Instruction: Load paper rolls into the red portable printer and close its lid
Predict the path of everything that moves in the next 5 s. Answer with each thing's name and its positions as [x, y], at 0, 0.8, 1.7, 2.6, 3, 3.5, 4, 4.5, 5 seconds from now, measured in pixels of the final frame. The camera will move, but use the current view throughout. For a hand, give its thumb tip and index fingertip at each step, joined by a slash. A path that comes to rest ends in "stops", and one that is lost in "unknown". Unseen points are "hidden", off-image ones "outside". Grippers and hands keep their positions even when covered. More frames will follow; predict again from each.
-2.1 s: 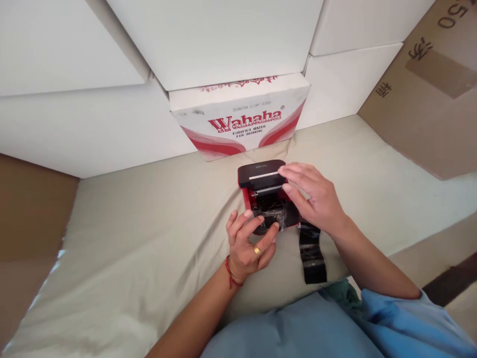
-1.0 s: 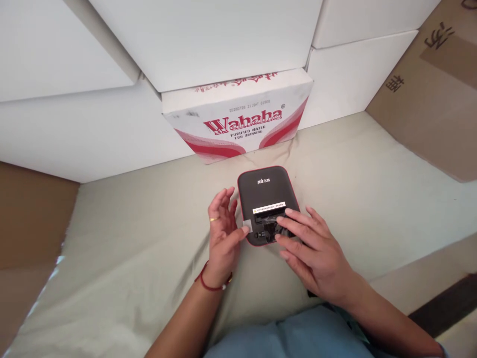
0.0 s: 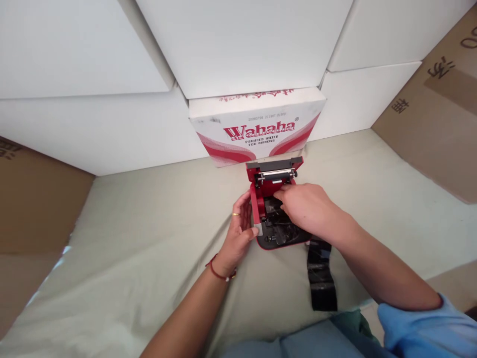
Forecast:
black paper roll with short tail: [274, 204] [272, 201] [361, 205] [352, 223] stops
black paper roll with long tail: [320, 249] [320, 249] [320, 249] [356, 271] [275, 201] [273, 200] [275, 203] hidden hidden
left hand: [261, 227]/[251, 193] [259, 228]/[252, 193] [258, 228]/[252, 194] [260, 228]/[253, 194] [261, 227]/[250, 195] [274, 249]/[284, 240] [279, 254]/[294, 247] [276, 254]/[286, 242] [260, 229]/[260, 209]
right hand: [286, 200]/[279, 204] [279, 196]/[272, 194] [358, 210]/[354, 199] [365, 275]/[345, 258] [282, 201]/[275, 196] [280, 194]/[278, 198] [300, 168]/[296, 145] [301, 217]/[289, 211] [299, 214]/[287, 212]

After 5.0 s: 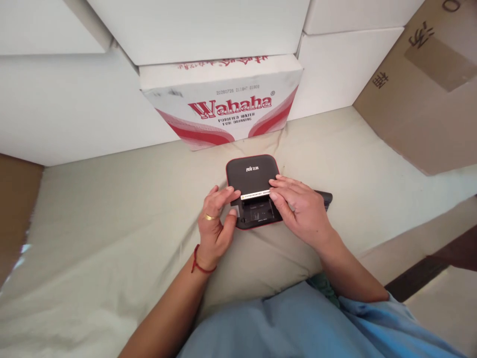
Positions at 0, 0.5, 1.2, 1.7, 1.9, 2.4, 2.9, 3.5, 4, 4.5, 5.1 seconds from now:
black paper roll with short tail: [325, 199] [325, 199] [325, 199] [325, 199] [325, 199] [322, 196] [295, 190] [253, 179] [251, 184] hidden hidden
black paper roll with long tail: hidden hidden [252, 186] [302, 200] [306, 218] [295, 224] stops
left hand: [237, 211]/[234, 192] [238, 209]/[210, 172] [238, 211]/[229, 177] [237, 210]/[229, 177] [237, 210]/[228, 177] [238, 210]/[229, 177] [238, 210]/[229, 177] [240, 209]/[229, 178] [249, 227]/[242, 203] [259, 231]/[267, 223] [235, 219]/[232, 193]
right hand: [274, 194]/[263, 193] [268, 235]/[255, 226] [260, 176]/[259, 183] [305, 208]/[297, 201] [308, 222]/[304, 218] [322, 196]/[319, 191] unknown

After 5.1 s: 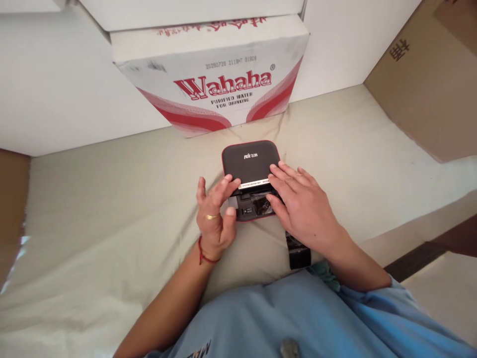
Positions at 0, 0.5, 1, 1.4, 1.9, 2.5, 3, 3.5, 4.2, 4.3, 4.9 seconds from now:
black paper roll with short tail: hidden hidden hidden [248, 180] [252, 174] [331, 189] stops
black paper roll with long tail: [297, 242] [297, 242] [297, 242] [297, 242] [297, 242] [297, 242] [296, 252] [249, 172] stops
left hand: [232, 211]/[227, 183] [232, 200]/[203, 166] [237, 202]/[207, 160] [237, 202]/[219, 165] [237, 202]/[225, 165] [235, 202]/[223, 165] [236, 202]/[224, 165] [236, 203]/[224, 165] [246, 221]/[249, 206] [249, 220]/[258, 213] [248, 218]/[257, 211]
right hand: [269, 192]/[265, 177] [276, 197]/[265, 186] [274, 218]/[263, 214] [261, 177]/[259, 181] [263, 176]/[258, 170] [323, 194]/[319, 182] [301, 245]/[281, 238] [257, 169]/[248, 167] [276, 221]/[262, 207] [280, 208]/[267, 192] [281, 189]/[265, 180]

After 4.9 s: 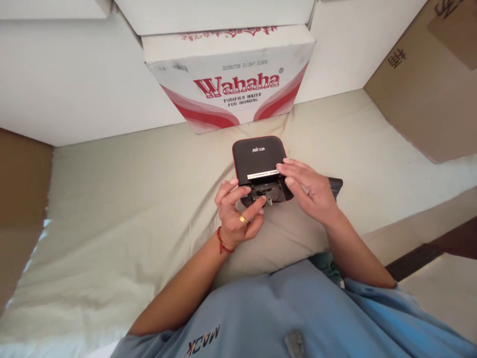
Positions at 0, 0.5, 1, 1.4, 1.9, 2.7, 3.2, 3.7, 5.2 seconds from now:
black paper roll with short tail: [335, 185] [335, 185] [335, 185] [335, 185] [335, 185] [331, 187] [339, 189] [267, 165] [262, 169]
black paper roll with long tail: [260, 166] [260, 166] [260, 166] [260, 166] [259, 168] [304, 202] stops
left hand: [256, 207]/[265, 199] [233, 191]/[239, 174] [245, 191]/[217, 150] [245, 192]/[229, 156] [246, 192]/[236, 158] [245, 190]/[237, 160] [246, 191]/[237, 160] [245, 190]/[237, 160] [259, 209]/[271, 204]
right hand: [288, 178]/[273, 170] [285, 182]/[272, 178] [275, 218]/[262, 209] [278, 183]/[266, 182] [266, 161]/[262, 165] [319, 186]/[313, 182] [338, 194]/[334, 186] [272, 168]/[263, 159] [298, 134]/[292, 110]

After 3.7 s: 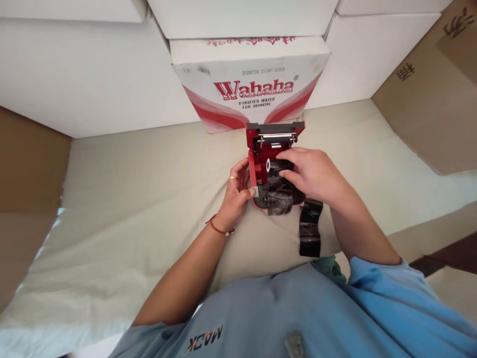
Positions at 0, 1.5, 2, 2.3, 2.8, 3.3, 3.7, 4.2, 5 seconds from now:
black paper roll with short tail: [279, 167] [274, 171] [274, 171] [274, 171] [274, 171] [274, 171] [274, 171] [270, 170] [341, 197]
left hand: [256, 191]/[248, 161] [267, 210]/[281, 205] [267, 211]/[277, 206] [267, 212]/[274, 204] [250, 191]/[256, 174] [255, 190]/[229, 151] [255, 192]/[238, 157] [257, 192]/[245, 158] [255, 191]/[247, 161]
right hand: [283, 171]/[274, 161] [312, 140]/[306, 116] [301, 183]/[287, 179] [288, 190]/[282, 179] [296, 190]/[281, 181] [303, 212]/[283, 208] [299, 193]/[282, 198] [276, 167]/[273, 167] [329, 193]/[322, 185]

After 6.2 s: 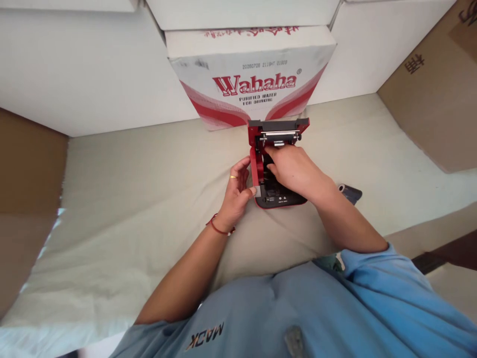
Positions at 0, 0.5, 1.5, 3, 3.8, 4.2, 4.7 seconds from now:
black paper roll with long tail: [270, 164] [280, 170] [280, 170] hidden [269, 167] [274, 163] [323, 197]
left hand: [257, 191]/[249, 161] [273, 212]/[280, 198] [275, 213]/[286, 201] [256, 184]/[232, 149] [257, 191]/[245, 155] stops
right hand: [272, 163]/[264, 160] [306, 118]/[297, 100] [302, 151]/[289, 141] [287, 206]/[278, 191] [277, 161]/[275, 169] [280, 169]/[274, 162] [323, 200]/[319, 195]

